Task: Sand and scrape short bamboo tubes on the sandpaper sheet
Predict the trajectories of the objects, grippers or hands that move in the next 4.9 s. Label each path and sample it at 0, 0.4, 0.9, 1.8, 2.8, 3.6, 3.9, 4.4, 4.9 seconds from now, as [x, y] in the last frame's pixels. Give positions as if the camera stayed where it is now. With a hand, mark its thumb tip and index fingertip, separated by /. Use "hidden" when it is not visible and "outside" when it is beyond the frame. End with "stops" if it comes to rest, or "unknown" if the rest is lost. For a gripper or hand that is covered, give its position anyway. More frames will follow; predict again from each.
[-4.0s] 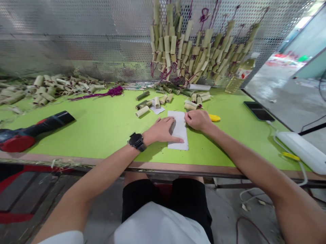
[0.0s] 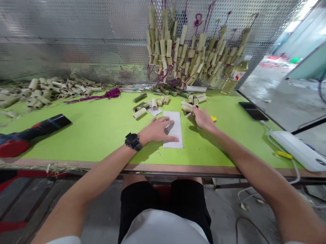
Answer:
short bamboo tube: [191, 117] [189, 128] [188, 131] [187, 123] hidden hidden hidden hidden hidden
left hand: [180, 141]/[174, 123] [183, 137]/[174, 131] [185, 130]/[173, 133] [184, 145]/[176, 130] [184, 144]/[176, 130] [184, 144]/[176, 129] [184, 145]/[176, 131] [186, 144]/[177, 130] [184, 140]/[176, 127]
right hand: [188, 106]/[188, 121] [181, 110]/[186, 125] [175, 113]/[180, 132] [181, 111]/[189, 124] [179, 113]/[184, 123] [179, 113]/[184, 125] stops

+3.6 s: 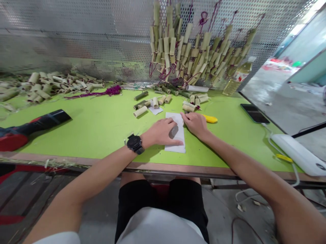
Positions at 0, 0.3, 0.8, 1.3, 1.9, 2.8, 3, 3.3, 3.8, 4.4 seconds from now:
short bamboo tube: hidden hidden hidden hidden [185, 126] [196, 112] [207, 112] [200, 109] [198, 112] [192, 126]
right hand: [180, 112]/[185, 124] [182, 114]/[186, 125] [182, 115]/[184, 125] [181, 114]/[183, 125] [182, 115]/[185, 126] [192, 100]/[193, 113] [206, 94]/[204, 106] [204, 94]/[199, 109] [197, 95]/[194, 110] [191, 102]/[184, 121]

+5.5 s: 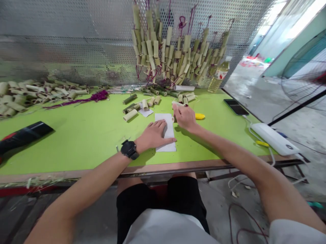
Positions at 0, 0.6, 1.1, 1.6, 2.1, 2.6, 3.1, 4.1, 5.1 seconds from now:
short bamboo tube: [174, 119] [174, 121] [174, 122] [173, 124] [173, 125] [172, 127] [175, 126] [174, 126] hidden
left hand: [176, 139]/[168, 124] [177, 140]/[169, 124] [177, 140]/[169, 123] [177, 140]/[169, 123] [177, 140]/[170, 124] [177, 138]/[170, 127] [176, 128]/[169, 128] [178, 141]/[169, 127] [177, 143]/[171, 126]
right hand: [172, 105]/[174, 117] [170, 113]/[173, 122] [170, 110]/[175, 122] [165, 114]/[175, 125] [166, 112]/[174, 124] [166, 111]/[174, 127] [166, 107]/[173, 125] [170, 109]/[175, 124] [167, 117]/[174, 125]

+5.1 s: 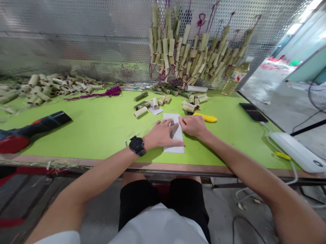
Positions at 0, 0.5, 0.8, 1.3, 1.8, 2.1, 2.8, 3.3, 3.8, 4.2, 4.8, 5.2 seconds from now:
right hand: [177, 117]/[183, 125] [177, 116]/[183, 126] [175, 115]/[183, 126] [178, 110]/[182, 119] [179, 109]/[182, 119] [179, 108]/[183, 120] [181, 108]/[186, 121] [180, 112]/[185, 125] [179, 112]/[183, 124] [178, 114]/[184, 125] [179, 115]/[183, 124] [180, 117]/[184, 125]

